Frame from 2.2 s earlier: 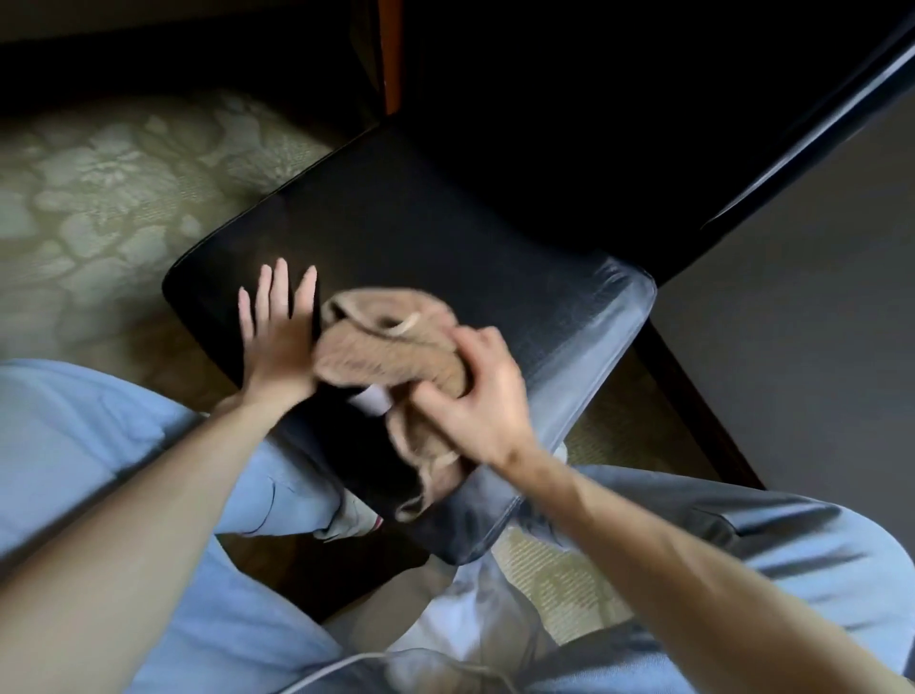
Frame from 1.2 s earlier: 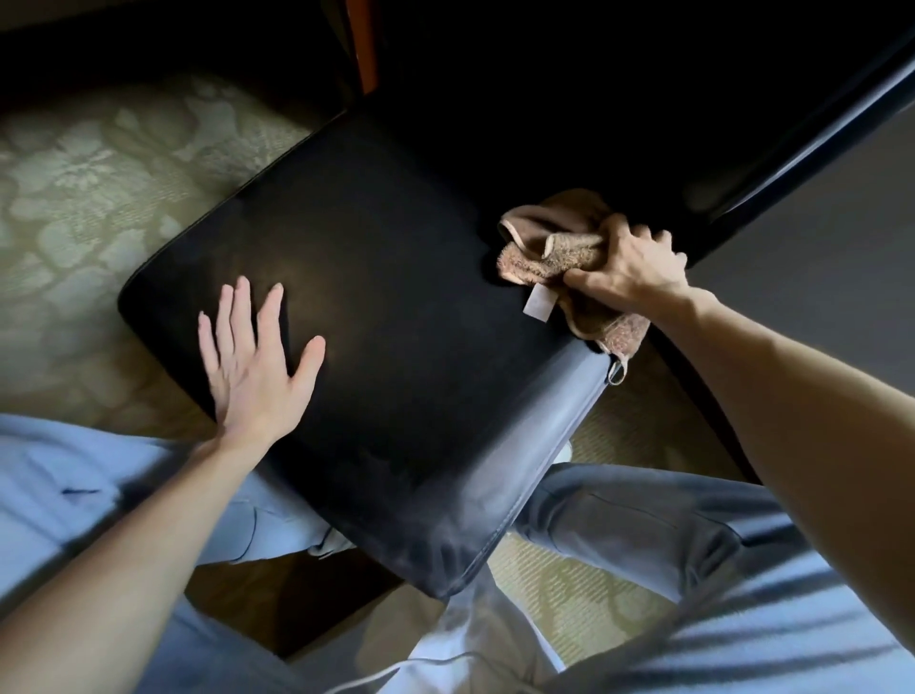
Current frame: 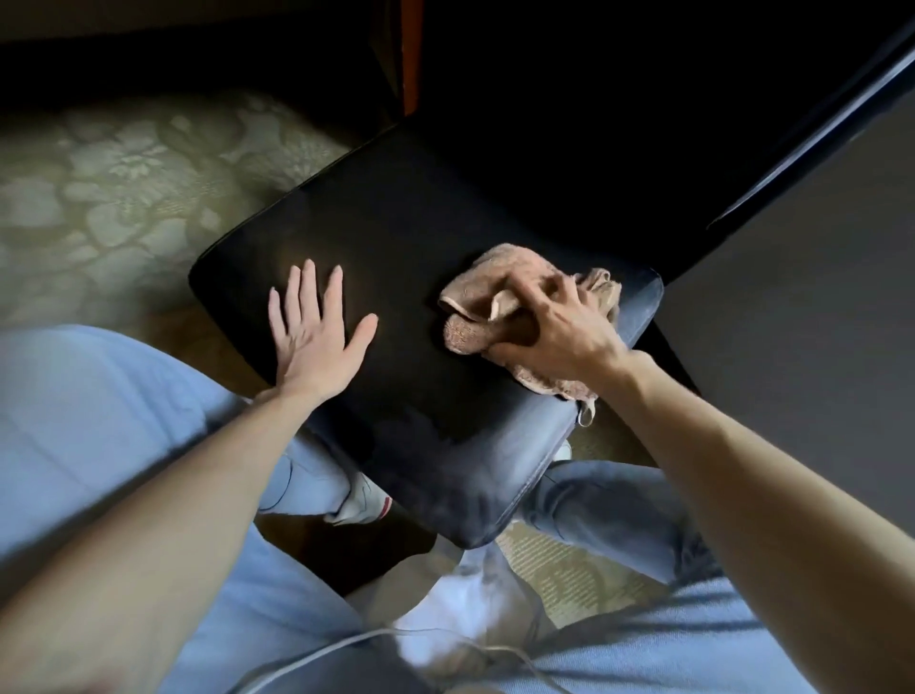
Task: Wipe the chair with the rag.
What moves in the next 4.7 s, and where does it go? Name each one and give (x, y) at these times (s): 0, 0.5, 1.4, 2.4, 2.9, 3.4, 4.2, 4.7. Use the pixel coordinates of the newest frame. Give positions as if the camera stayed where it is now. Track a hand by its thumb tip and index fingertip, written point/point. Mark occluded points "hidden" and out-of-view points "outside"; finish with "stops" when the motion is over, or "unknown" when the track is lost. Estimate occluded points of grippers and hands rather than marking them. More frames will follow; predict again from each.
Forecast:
brown rag: (522, 312) (446, 445) (461, 463) (474, 432) (480, 464) (379, 372) (469, 418) (472, 451)
black leather swivel chair: (486, 236) (478, 255) (465, 261) (468, 268) (489, 273) (509, 267) (511, 268) (518, 270)
left hand: (364, 318)/(330, 270) (361, 316)/(333, 262) (361, 322)/(342, 271) (359, 318)/(341, 275) (386, 343)/(370, 287) (328, 308)/(296, 277) (334, 299)/(304, 259) (359, 318)/(329, 271)
right hand: (493, 351)/(516, 268) (418, 542)/(401, 507) (455, 553)/(440, 528) (469, 486)/(444, 470) (493, 521)/(472, 511) (390, 429)/(368, 334) (485, 450)/(456, 406) (486, 491)/(450, 451)

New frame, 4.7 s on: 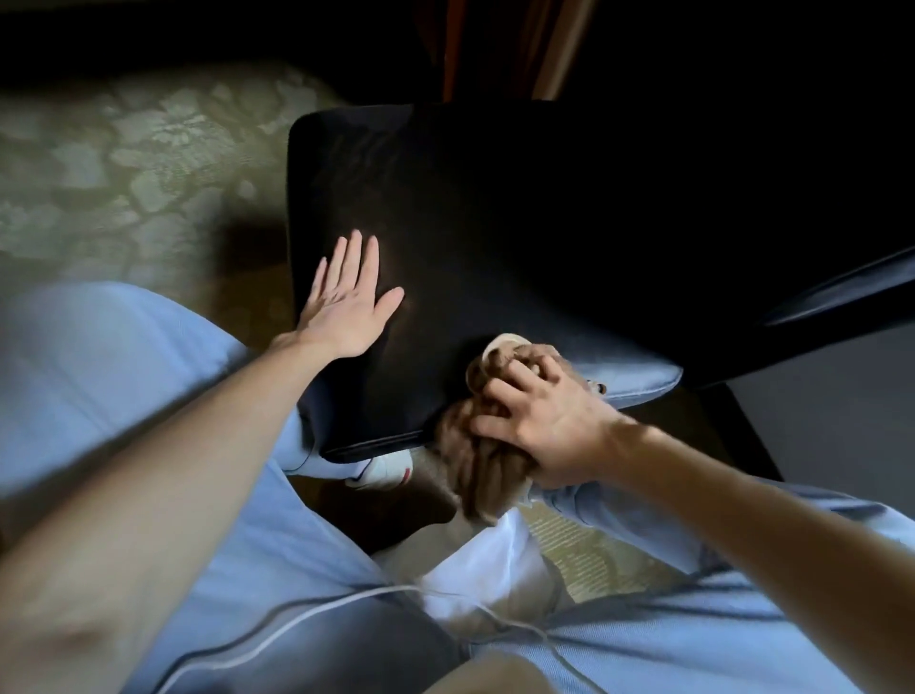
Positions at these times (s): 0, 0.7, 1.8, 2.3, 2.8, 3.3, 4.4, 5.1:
brown rag: (500, 422) (479, 395) (626, 337) (512, 369) (647, 388) (616, 419) (593, 437) (593, 462)
black leather swivel chair: (558, 243) (570, 251) (586, 248) (578, 252) (581, 248) (582, 252) (560, 252) (529, 244)
left hand: (393, 287)/(367, 238) (390, 282)/(365, 235) (396, 291)/(369, 244) (396, 294)/(369, 245) (444, 326)/(374, 249) (440, 331)/(375, 251) (443, 357)/(388, 276) (462, 466)/(457, 342)
right hand: (512, 462)/(478, 421) (499, 435)/(497, 365) (631, 383)/(656, 333) (532, 404)/(541, 363) (620, 399)/(662, 394) (601, 424)/(626, 392) (570, 430)/(584, 429) (570, 463)/(571, 451)

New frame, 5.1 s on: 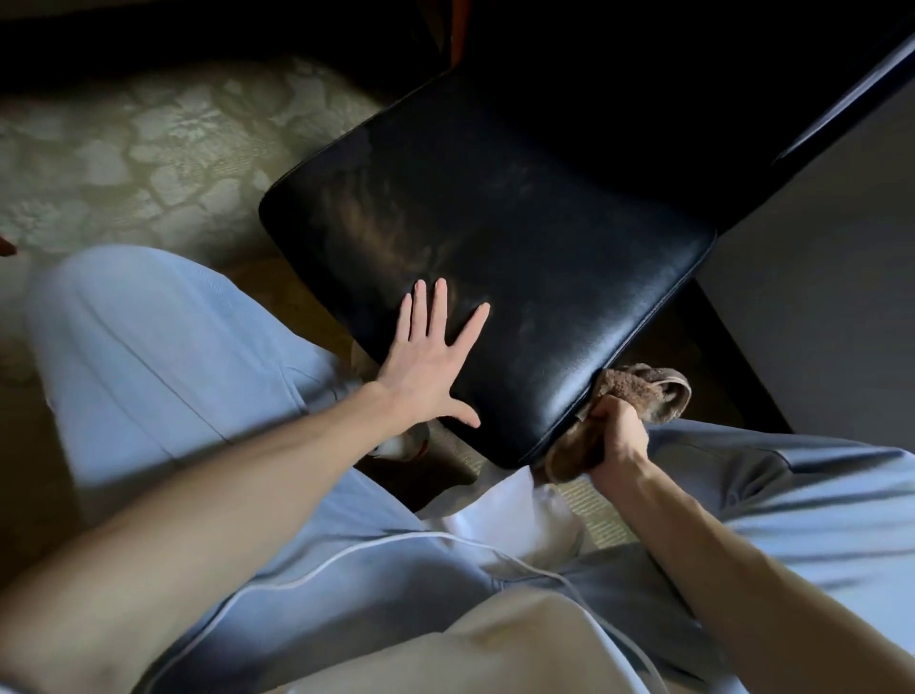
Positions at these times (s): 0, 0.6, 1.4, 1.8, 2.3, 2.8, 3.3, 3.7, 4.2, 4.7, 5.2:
brown rag: (612, 412) (634, 425) (653, 423) (636, 316) (539, 315) (409, 242) (465, 191) (403, 169) (442, 302) (499, 299) (577, 340)
black leather swivel chair: (543, 200) (551, 174) (557, 157) (544, 158) (532, 147) (514, 140) (520, 124) (524, 136) (527, 162) (548, 166) (592, 191)
left hand: (485, 418)/(476, 299) (544, 413)/(513, 298) (564, 397)/(525, 290) (430, 245)/(377, 201) (323, 187)/(311, 205) (286, 165)/(319, 217) (261, 194)/(285, 221) (255, 237)/(276, 283) (228, 195)/(266, 225) (395, 255)/(372, 251) (359, 225)/(351, 229)
right hand: (589, 414)/(589, 404) (621, 430)/(624, 422) (660, 409)/(645, 409) (611, 336)/(632, 317) (524, 321)/(543, 285) (354, 264)/(387, 227) (467, 202)/(470, 155) (383, 175)/(390, 131) (386, 365)/(376, 352) (495, 326)/(476, 286) (602, 338)/(596, 311)

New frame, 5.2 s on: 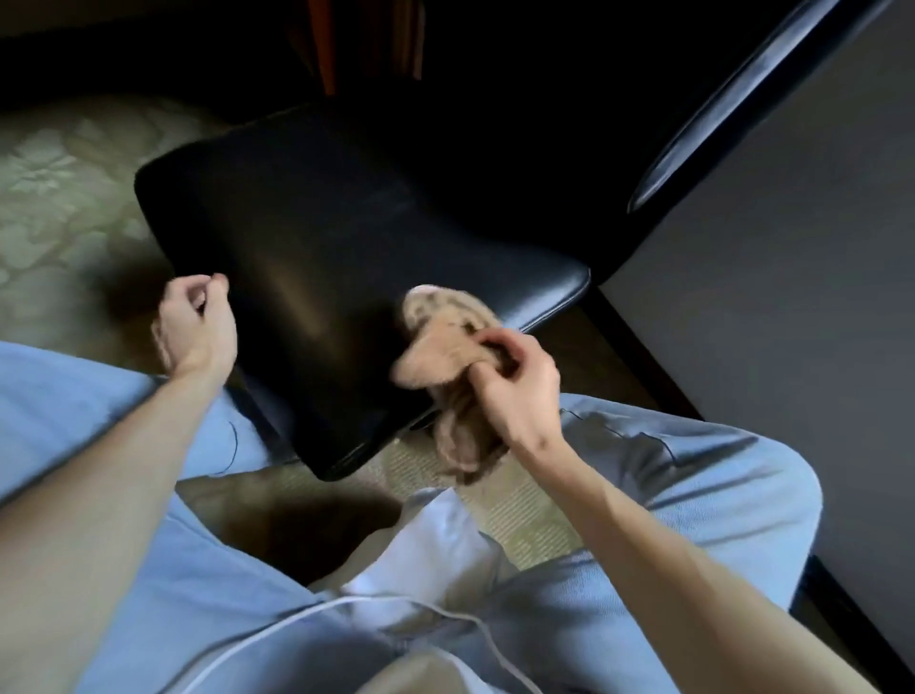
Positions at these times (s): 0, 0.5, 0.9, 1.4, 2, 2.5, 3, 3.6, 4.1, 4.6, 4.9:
brown rag: (455, 372) (509, 364) (535, 366) outside (595, 320) (745, 199) (853, 157) (689, 253) (585, 339) (607, 307) (581, 336)
black leather swivel chair: (450, 222) (475, 218) (491, 210) (538, 215) (556, 174) (580, 161) (580, 178) (559, 159) (531, 178) (537, 189) (529, 189)
left hand: (215, 280)/(213, 283) (388, 398)/(380, 360) (339, 393)/(338, 350) (480, 236)/(468, 233) (437, 340)/(410, 313) (542, 215)/(532, 230) (477, 300)/(464, 319) (464, 326)/(455, 304) (444, 328)/(438, 305) (451, 340)/(435, 301) (457, 317)/(431, 304)
right hand: (479, 367)/(469, 341) (548, 337)/(552, 332) (568, 359)/(570, 345) outside (594, 335)/(657, 253) (703, 247)/(796, 156) (781, 232)/outside (672, 298)/(750, 219) (604, 361)/(596, 318) (595, 314)/(670, 293) (596, 333)/(594, 332)

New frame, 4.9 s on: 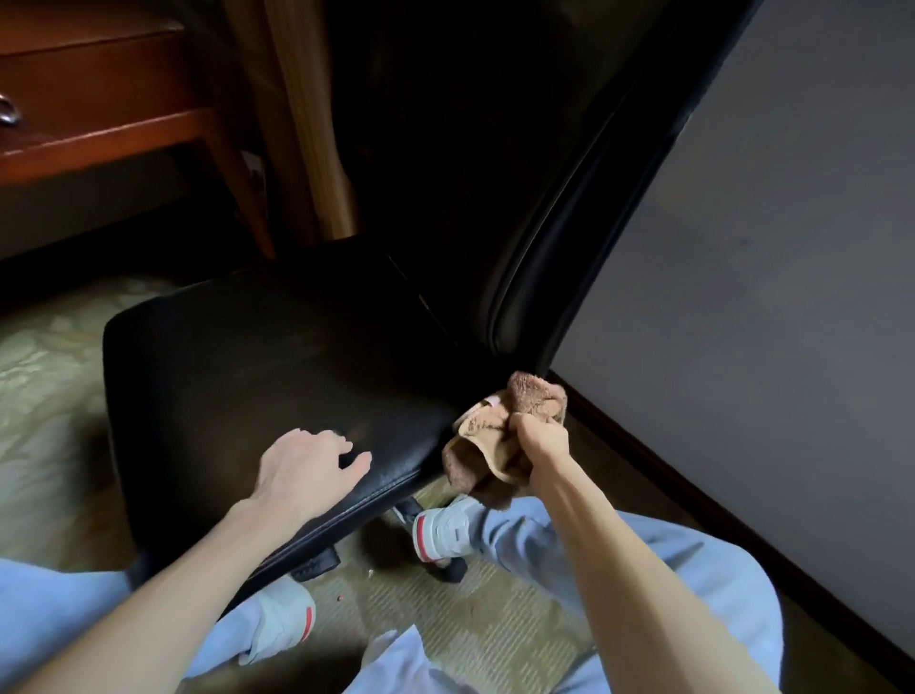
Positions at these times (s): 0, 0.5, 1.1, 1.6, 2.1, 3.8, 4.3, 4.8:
brown rag: (503, 434) (576, 211) outside (548, 96) outside outside (378, 302) (304, 41)
black leather swivel chair: (417, 315) (385, 284) (404, 199) (479, 179) (411, 162) (299, 115) (347, 132) (301, 100)
left hand: (368, 446)/(349, 435) (399, 398)/(378, 400) outside outside outside outside outside outside
right hand: (513, 429)/(517, 426) (565, 244)/(635, 133) outside (499, 140)/(504, 82) outside outside (336, 342)/(332, 348) (314, 45)/(303, 14)

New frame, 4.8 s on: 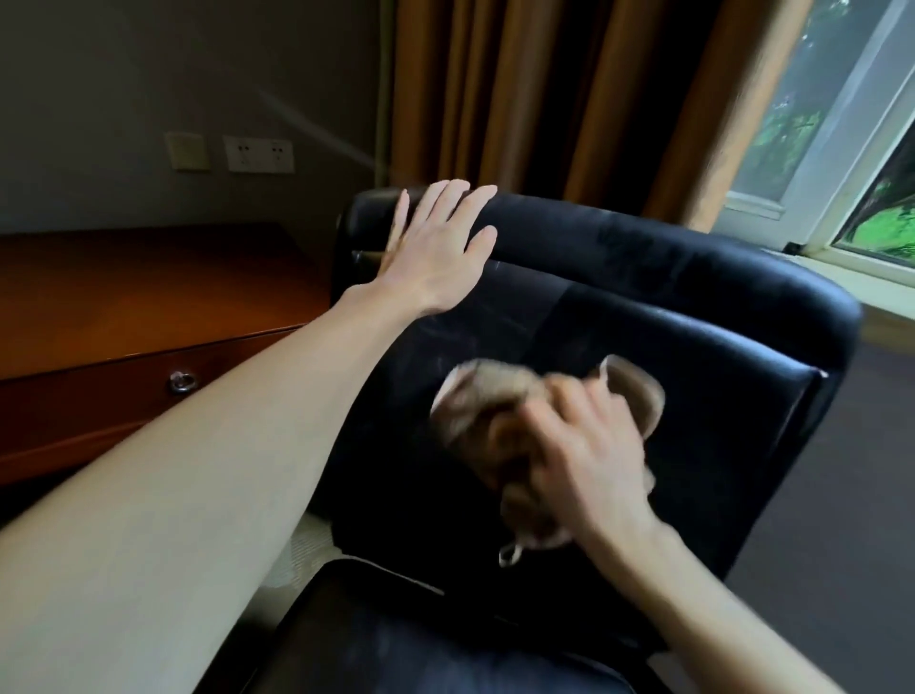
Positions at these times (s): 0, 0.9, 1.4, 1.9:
brown rag: (532, 436) (441, 463) (437, 457) (433, 449)
black leather swivel chair: (522, 501) (530, 478) stops
left hand: (480, 224)/(487, 183) (443, 204)/(465, 187) unknown
right hand: (541, 442)/(535, 413) (425, 489)/(412, 459) unknown

